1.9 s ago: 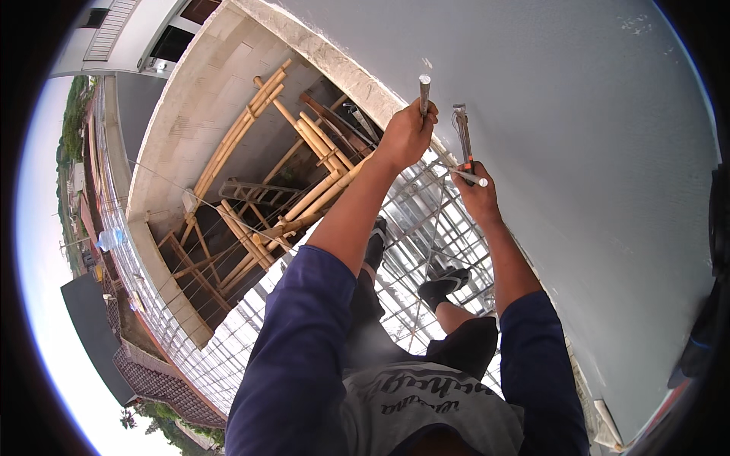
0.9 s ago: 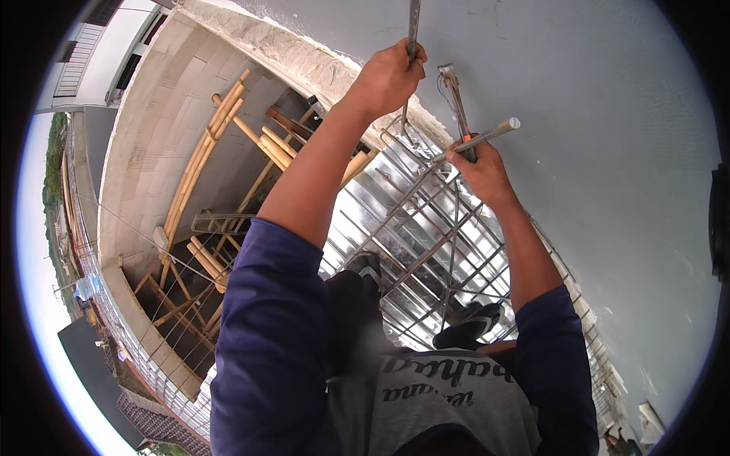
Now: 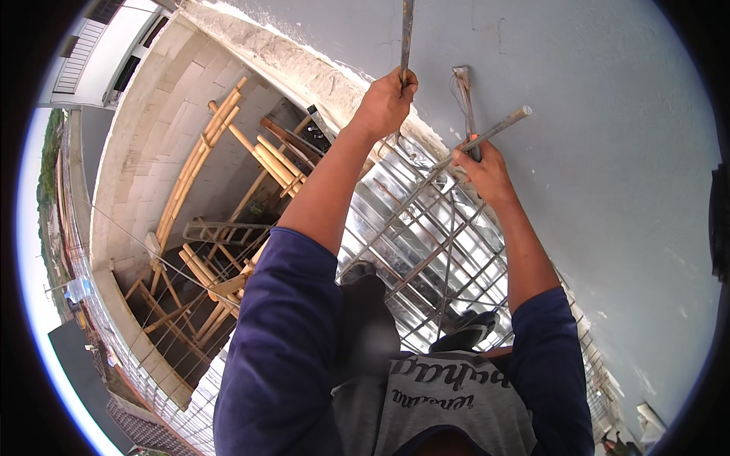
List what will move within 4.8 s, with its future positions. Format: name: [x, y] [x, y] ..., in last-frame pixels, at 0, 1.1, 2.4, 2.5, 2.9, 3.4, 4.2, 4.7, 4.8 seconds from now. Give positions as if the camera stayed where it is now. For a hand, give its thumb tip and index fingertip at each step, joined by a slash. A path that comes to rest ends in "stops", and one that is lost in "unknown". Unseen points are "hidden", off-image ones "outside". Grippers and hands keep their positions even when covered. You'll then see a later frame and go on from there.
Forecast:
pincer pliers with black and orange handles: [469, 114] [479, 116] [481, 132] [484, 136] [464, 224] [410, 271] [419, 268] stops
bent steel rebar rod: [404, 74] [416, 69] [419, 64] [419, 64] [416, 69] [416, 70] [418, 69] stops
thin tie wire: [454, 90] [469, 91] hidden hidden hidden hidden hidden hidden hidden
left hand: [413, 89]/[412, 85] [425, 80]/[427, 78] [423, 74]/[420, 71] [423, 74]/[419, 71] [418, 76]/[417, 73] [420, 76]/[419, 75] stops
right hand: [456, 154]/[466, 140] [459, 150]/[469, 150] [459, 160]/[475, 161] [462, 164]/[478, 165] [460, 248]/[472, 239] [422, 283]/[426, 278] [455, 256]/[459, 261] [466, 231]/[466, 230] [470, 226]/[468, 225]

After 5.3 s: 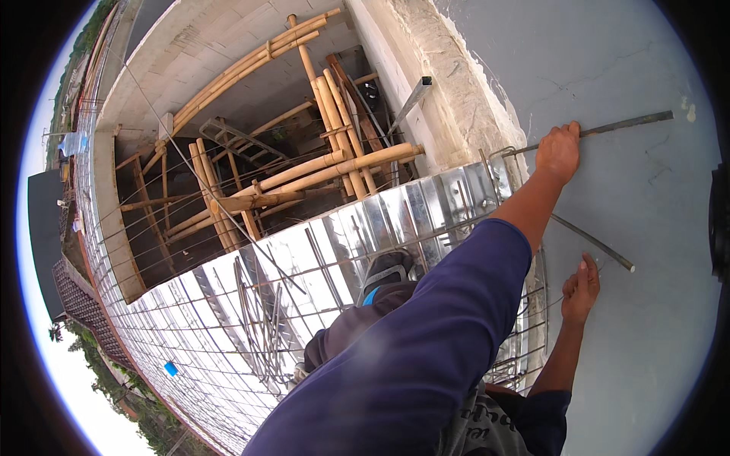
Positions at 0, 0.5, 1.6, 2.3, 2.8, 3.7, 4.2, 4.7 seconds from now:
bent steel rebar rod: [570, 135] [581, 131] [584, 147] [564, 142] [576, 133] stops
bent steel rebar rod: [576, 229] [574, 217] [596, 222] [579, 212] [583, 217] [565, 208] [560, 192] [563, 207]
thin tie wire: [559, 300] [609, 221] [625, 199] [628, 215] [639, 226] [624, 205] [617, 184] [619, 208]
left hand: [573, 140]/[568, 136] [568, 135]/[561, 129] [559, 142]/[554, 130] [543, 129]/[545, 125] [544, 204]/[544, 199] [512, 210]/[510, 191] [506, 200]/[501, 195] [503, 202]/[501, 198]
right hand: [579, 266]/[581, 256] [590, 227]/[587, 222] [605, 213]/[596, 218] [607, 216]/[600, 221] [616, 223]/[609, 225] [603, 222]/[597, 222] [602, 218]/[596, 219] [616, 234]/[606, 233]

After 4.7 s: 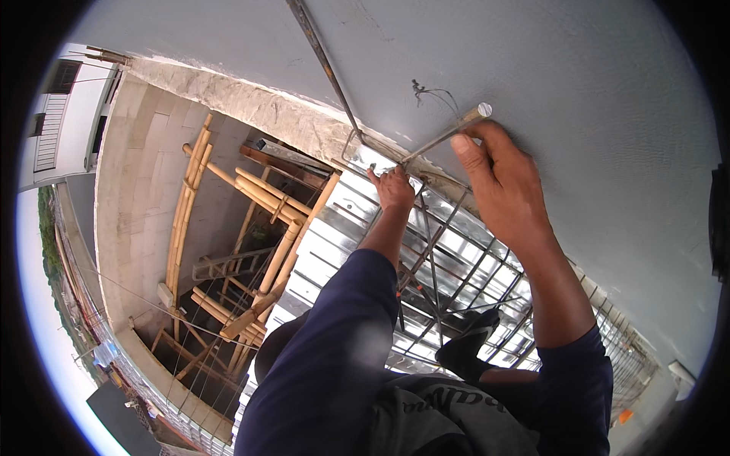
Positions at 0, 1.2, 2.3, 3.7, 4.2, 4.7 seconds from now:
bent steel rebar rod: [431, 145] [395, 188] [427, 146] [466, 156] [475, 151] [477, 152]
left hand: [402, 177]/[400, 175] [403, 180]/[394, 156] [403, 175]/[399, 161] [401, 167]/[396, 158] [391, 149]/[390, 140] [391, 152]/[389, 151]
right hand: [462, 138]/[468, 140] [428, 181]/[427, 176] [428, 180]/[427, 177] [407, 158]/[410, 157] stops

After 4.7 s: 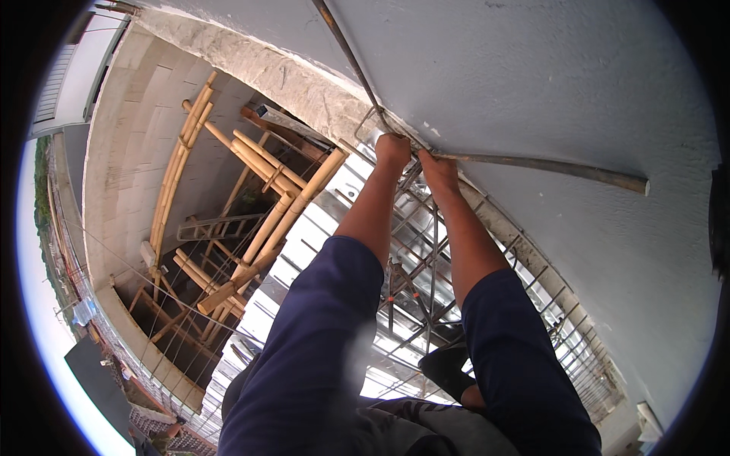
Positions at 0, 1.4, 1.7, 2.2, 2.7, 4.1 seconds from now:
bent steel rebar rod: [502, 160] [479, 146] [474, 144] [472, 144] [471, 144] [484, 153]
left hand: [407, 140]/[405, 139] [418, 157]/[413, 153] [421, 157]/[414, 152] [412, 156]/[410, 154] [417, 160]/[420, 163] [425, 158]/[420, 149]
right hand: [421, 150]/[427, 144] [427, 156]/[426, 158] [433, 164]/[430, 161] [432, 162]/[431, 163] [432, 162]/[427, 168] [435, 168]/[432, 166]

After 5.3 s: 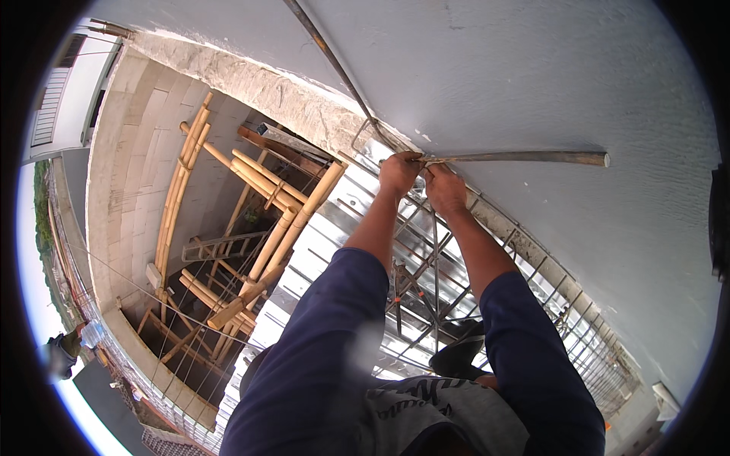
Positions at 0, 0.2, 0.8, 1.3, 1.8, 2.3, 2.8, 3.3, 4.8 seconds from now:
pincer pliers with black and orange handles: [406, 291] [406, 291] [406, 291] [403, 295] [446, 211] [447, 201] [444, 194] [447, 212] [451, 193]
bent steel rebar rod: [479, 157] [481, 157] [465, 139] [465, 152] [468, 146] [469, 150] [469, 152] [468, 150] [446, 136]
thin tie wire: [424, 164] [428, 164] [445, 165] [440, 164] [439, 164] [433, 161] [434, 163] [429, 164] hidden
left hand: [418, 164]/[417, 156] [417, 164]/[417, 156] [407, 162]/[414, 150] [408, 178]/[412, 152] [410, 166]/[409, 154] [412, 173]/[412, 156] [414, 173]/[412, 156] [412, 170]/[412, 154] [421, 167]/[406, 152]
right hand: [428, 173]/[431, 171] [426, 169]/[428, 171] [434, 269]/[442, 272] [402, 303]/[416, 277] [451, 237]/[456, 209] [452, 225]/[447, 192] [455, 216]/[447, 188] [443, 221]/[451, 224] [463, 199]/[469, 199]

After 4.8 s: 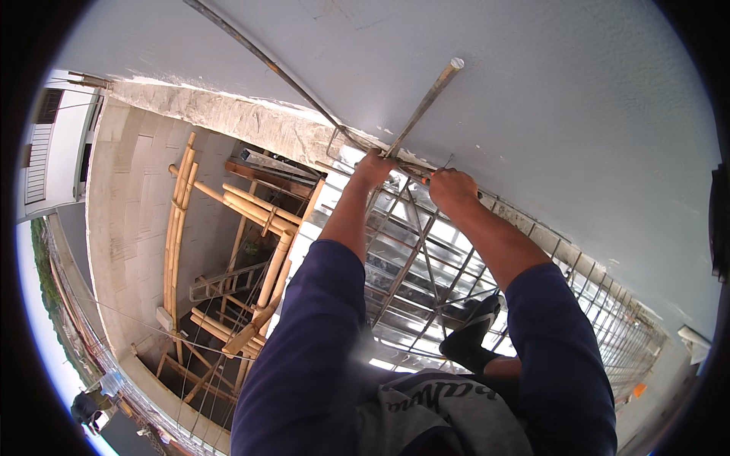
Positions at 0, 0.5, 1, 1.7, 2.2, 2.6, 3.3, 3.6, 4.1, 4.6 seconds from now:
pincer pliers with black and orange handles: [424, 178] [430, 177] [424, 191] [436, 184] [447, 178] [444, 200] [447, 196] [448, 176] [449, 196] [440, 195]
bent steel rebar rod: [408, 127] [374, 116] [392, 120] [413, 123] stops
left hand: [393, 161]/[378, 151] [387, 144]/[381, 144] [387, 173]/[383, 155] [433, 188]/[442, 170] [439, 188]/[445, 173] [442, 199]/[446, 176] [444, 196]/[447, 175] [448, 180]/[449, 165] [443, 194]/[445, 178] [433, 191]/[441, 175]
right hand: [435, 181]/[443, 181] [434, 183]/[439, 180] [423, 205]/[430, 212] [445, 199]/[452, 199] [464, 193]/[467, 180] [444, 210]/[448, 221] [446, 213]/[455, 215] [460, 183]/[463, 171] [451, 199]/[457, 204] [439, 191]/[438, 202]

